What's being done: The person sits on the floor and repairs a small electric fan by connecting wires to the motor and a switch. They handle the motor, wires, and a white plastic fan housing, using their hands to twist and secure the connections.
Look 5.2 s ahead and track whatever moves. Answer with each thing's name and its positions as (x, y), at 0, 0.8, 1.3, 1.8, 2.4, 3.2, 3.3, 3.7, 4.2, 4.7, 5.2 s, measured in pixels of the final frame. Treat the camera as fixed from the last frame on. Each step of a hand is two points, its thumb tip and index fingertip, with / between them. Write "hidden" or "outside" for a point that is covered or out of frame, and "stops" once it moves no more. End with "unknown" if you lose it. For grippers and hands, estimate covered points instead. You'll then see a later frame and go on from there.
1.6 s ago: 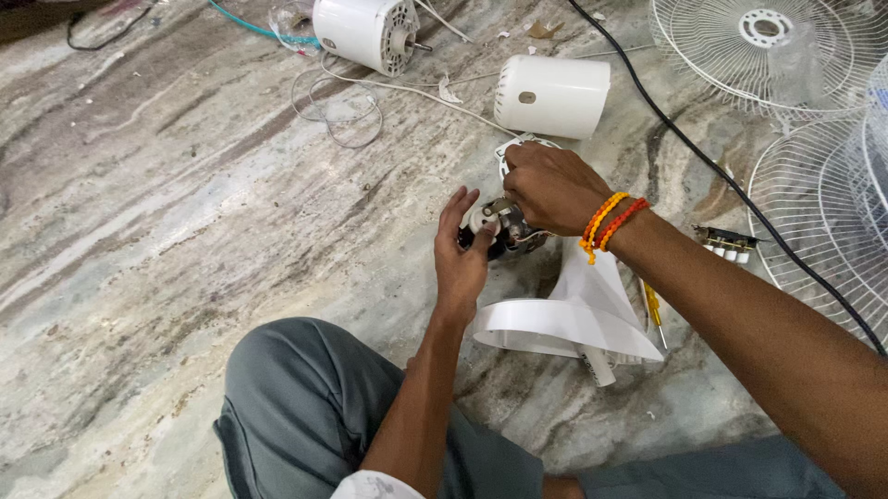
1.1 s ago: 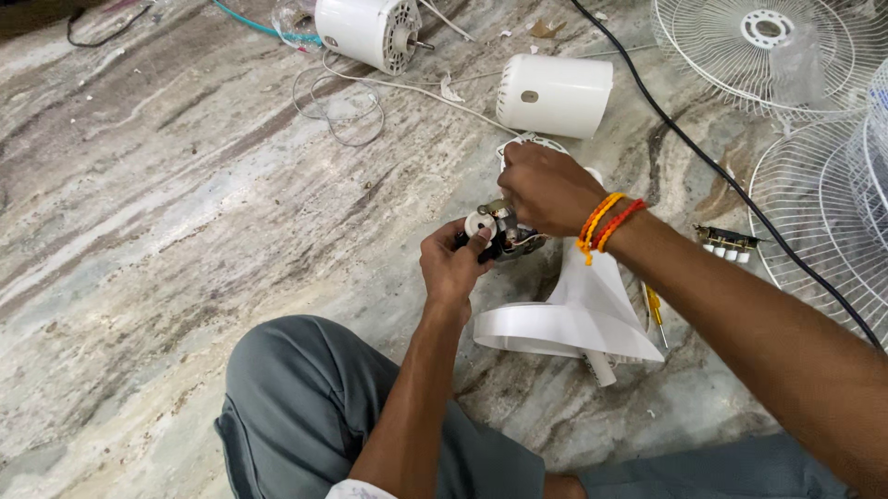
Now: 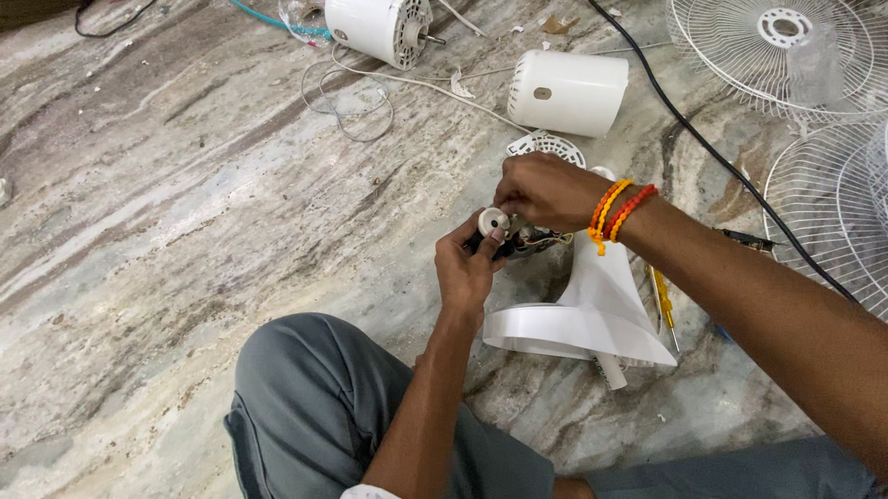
left hand: (499, 232)/(491, 211) (495, 230)/(484, 210) (496, 232)/(488, 210) (496, 230)/(484, 211) (496, 230)/(484, 212) (497, 229)/(485, 211) (496, 228)/(487, 210) (496, 228)/(486, 209) (495, 225)/(490, 206) (488, 225)/(483, 213) (479, 223)/(476, 215)
right hand: (502, 215)/(500, 209) (506, 218)/(503, 217) (505, 220)/(502, 220) (503, 221)/(502, 220) (501, 220)/(495, 221) (502, 219)/(506, 220) (499, 220)/(502, 218) (501, 220)/(505, 218) (588, 148)/(588, 140) (665, 194)/(666, 187) (647, 228)/(646, 218)

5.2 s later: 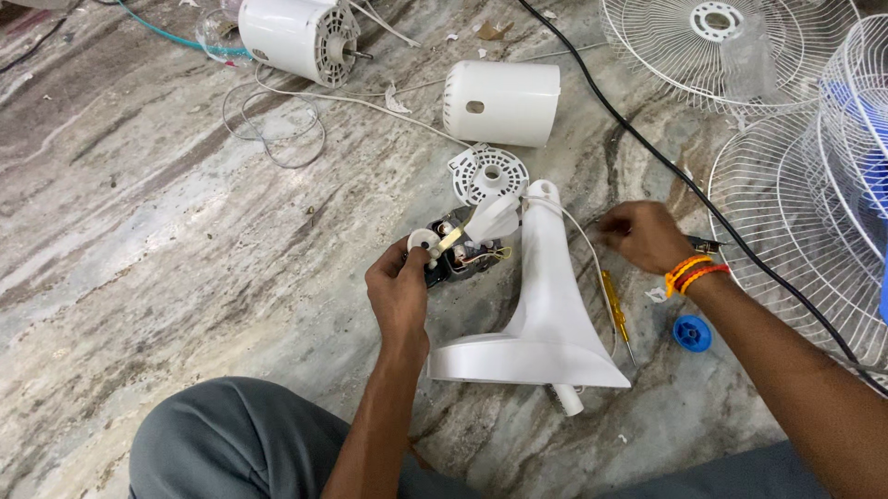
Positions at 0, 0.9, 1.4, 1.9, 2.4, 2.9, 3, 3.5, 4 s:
bare fan motor with gearbox and white bracket: (461, 247) (461, 244) (469, 246) (460, 261) (464, 263) stops
left hand: (422, 251)/(421, 240) (424, 251)/(418, 235) (455, 259)/(431, 232) (445, 247)/(431, 228) (450, 255)/(432, 233) (451, 259)/(436, 233) (452, 257)/(434, 231) (453, 257)/(437, 233) (452, 260)/(439, 240)
right hand: (603, 238)/(601, 227) (619, 196)/(627, 192) (505, 208)/(500, 190) (451, 245)/(448, 237) (439, 244)/(440, 239) (445, 241)/(443, 236) (439, 235)/(437, 232) (452, 237)/(441, 232) (450, 238)/(440, 237)

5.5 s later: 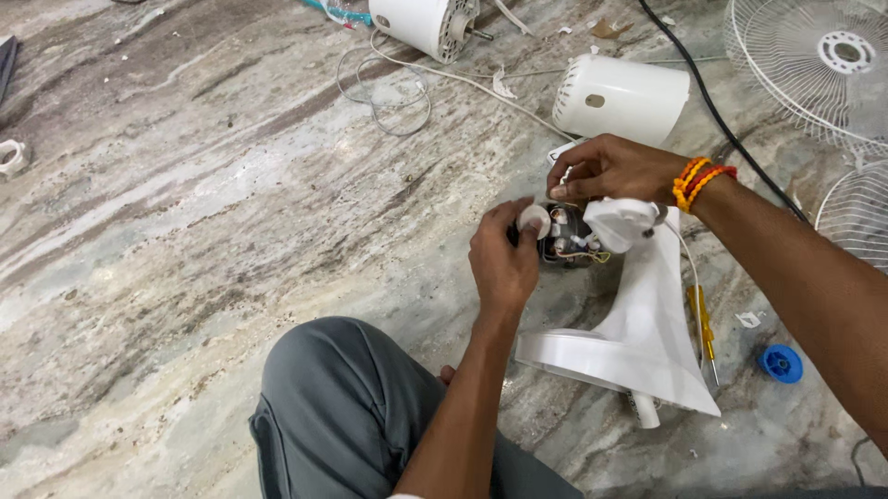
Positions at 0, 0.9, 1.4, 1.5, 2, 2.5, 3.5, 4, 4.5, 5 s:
left hand: (534, 220)/(526, 198) (519, 193)/(521, 189) (524, 195)/(524, 193) (524, 196)/(526, 193) (557, 220)/(529, 190) (551, 211)/(532, 190) (550, 206)/(536, 193) (551, 206)/(534, 197) (552, 207)/(535, 200) (559, 230)/(534, 206)
right hand: (555, 196)/(549, 198) (542, 206)/(556, 201) (538, 211)/(553, 208) (541, 213)/(554, 208) (540, 213)/(558, 208) (540, 209)/(554, 208) (551, 196)/(540, 188) (543, 199)/(548, 199) (545, 180)/(546, 187) (574, 167)/(573, 164)

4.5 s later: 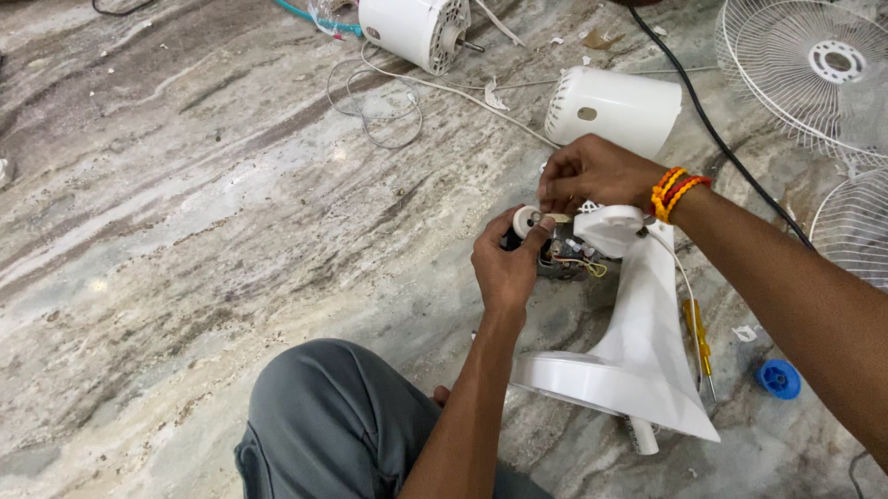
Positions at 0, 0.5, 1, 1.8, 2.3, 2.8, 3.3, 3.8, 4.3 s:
bare fan motor with gearbox and white bracket: (563, 249) (563, 254) (562, 256) (572, 253) (574, 254) (571, 249) (574, 254) (596, 249) (593, 247)
left hand: (549, 222)/(532, 214) (556, 245)/(531, 220) (545, 241)/(522, 219) (567, 252)/(553, 226) (563, 246)/(557, 227) (554, 245)/(546, 225) (568, 256)/(554, 227) (590, 269)/(583, 238) (588, 265)/(583, 233)
right hand: (541, 194)/(542, 200) (571, 182)/(570, 178) (567, 190)/(563, 180) (573, 199)/(576, 195) (588, 192)/(592, 190) (644, 139)/(642, 134) (659, 191)/(666, 179) (623, 268)/(655, 232) (620, 251)/(651, 215)

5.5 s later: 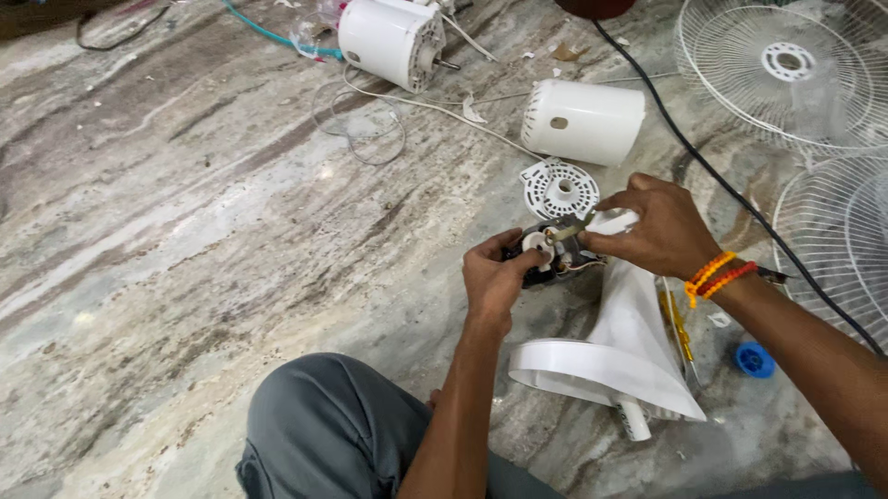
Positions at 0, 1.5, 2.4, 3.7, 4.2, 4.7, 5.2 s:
bare fan motor with gearbox and white bracket: (556, 249) (583, 241) (566, 268) (557, 268) (573, 267) (580, 260) (585, 248)
left hand: (546, 257)/(524, 232) (566, 260)/(537, 226) (531, 248)/(519, 225) (531, 265)/(508, 222) (518, 294)/(524, 231) (541, 308)/(527, 225) (535, 303)/(523, 224)
right hand: (588, 245)/(600, 210) (618, 187)/(638, 207) (615, 216)/(649, 220) (724, 344)/(707, 339) (713, 330)/(702, 327) (668, 302)/(671, 294) (745, 307)/(744, 262)

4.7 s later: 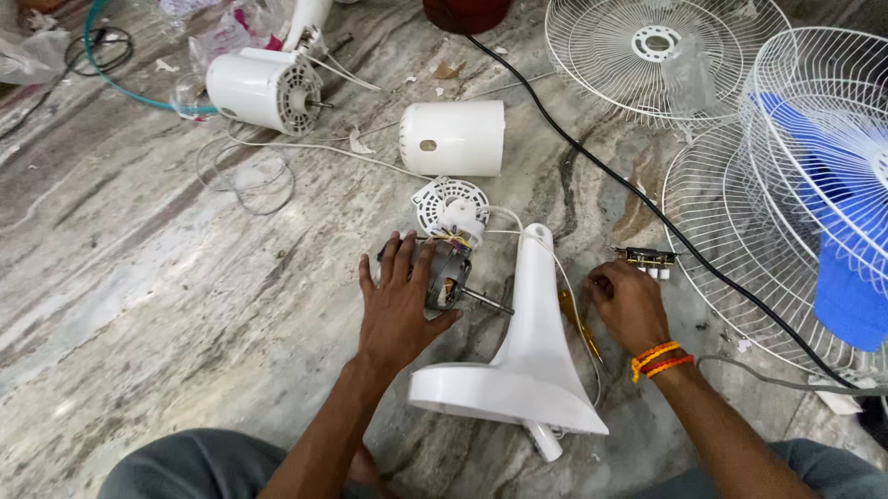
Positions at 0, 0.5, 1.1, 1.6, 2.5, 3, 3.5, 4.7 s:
bare fan motor with gearbox and white bracket: (441, 273) (447, 262) (449, 257) (452, 264) (446, 304) stops
white plastic fan base housing: (527, 363) (527, 363) (527, 363) (527, 363) (514, 357) (515, 363) (528, 409) (495, 345)
push-button switch assembly: (648, 261) (646, 258) (652, 240) (635, 278) (606, 319) (620, 336) (637, 358) (637, 358)
white motor cable: (563, 274) (563, 274) (563, 274) (563, 274) (563, 274) (563, 274) (621, 296) (674, 340)
left hand: (458, 319)/(428, 242) (453, 315)/(426, 241) (451, 307)/(435, 237) (444, 276)/(433, 238) (463, 346)/(452, 326) (447, 335)/(439, 323) (471, 382)/(458, 358) (418, 323)/(426, 325)
right hand: (590, 288)/(592, 280) (659, 281)/(650, 237) (638, 256)/(656, 234) (637, 269)/(629, 272) (598, 332)/(614, 315) (562, 303)/(547, 294) (603, 265)/(592, 264) (651, 318)/(655, 281)

